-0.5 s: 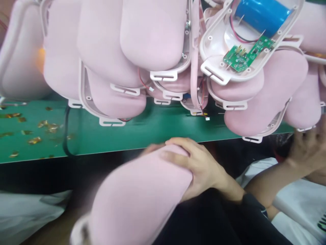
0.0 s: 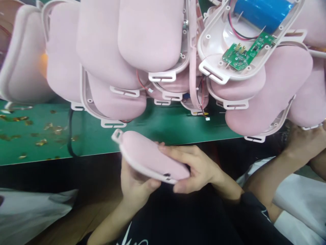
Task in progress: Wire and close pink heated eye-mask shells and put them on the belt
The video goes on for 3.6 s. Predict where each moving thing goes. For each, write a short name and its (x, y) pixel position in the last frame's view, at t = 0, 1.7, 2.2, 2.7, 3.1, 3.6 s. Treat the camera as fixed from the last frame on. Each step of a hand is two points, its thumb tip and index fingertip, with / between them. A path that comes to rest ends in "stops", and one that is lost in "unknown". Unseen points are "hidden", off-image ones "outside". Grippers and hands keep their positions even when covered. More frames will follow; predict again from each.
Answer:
pink eye-mask shell: (153, 159) (140, 218) (133, 178) (158, 141) (163, 138) (152, 170)
right hand: (168, 206)/(160, 147) (158, 210)/(140, 190) (158, 194)/(147, 151) (165, 144)/(158, 135) (170, 145)/(166, 128) (165, 193)/(157, 174)

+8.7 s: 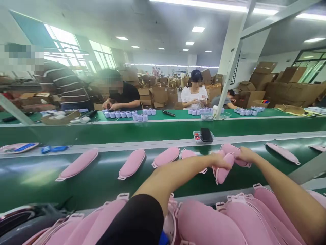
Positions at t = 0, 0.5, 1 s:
pink eye-mask shell: (235, 154) (193, 152) (166, 162)
right hand: (231, 153)/(233, 151) (199, 160)/(198, 152) (164, 160)/(165, 155)

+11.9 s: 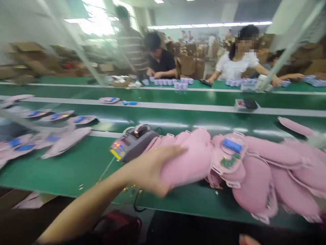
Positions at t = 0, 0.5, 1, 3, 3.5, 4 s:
pink eye-mask shell with battery and circuit board: (186, 162) (190, 226) (186, 219) (192, 210) stops

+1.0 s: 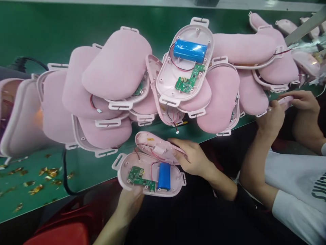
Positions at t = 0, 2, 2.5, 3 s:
pink eye-mask shell with battery and circuit board: (152, 170) (154, 162) stops
right hand: (172, 151)/(166, 141) (150, 160)/(148, 162) (149, 160)/(154, 161) (150, 162)/(155, 164)

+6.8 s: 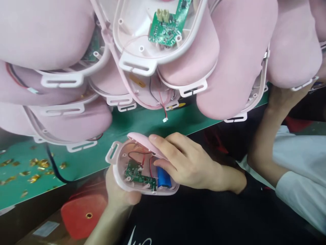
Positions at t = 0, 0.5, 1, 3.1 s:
pink eye-mask shell with battery and circuit board: (145, 167) (155, 170) (155, 170) (137, 160)
right hand: (157, 160)/(150, 140) (153, 156)/(142, 147) (162, 151)/(149, 143) (169, 156)/(163, 141)

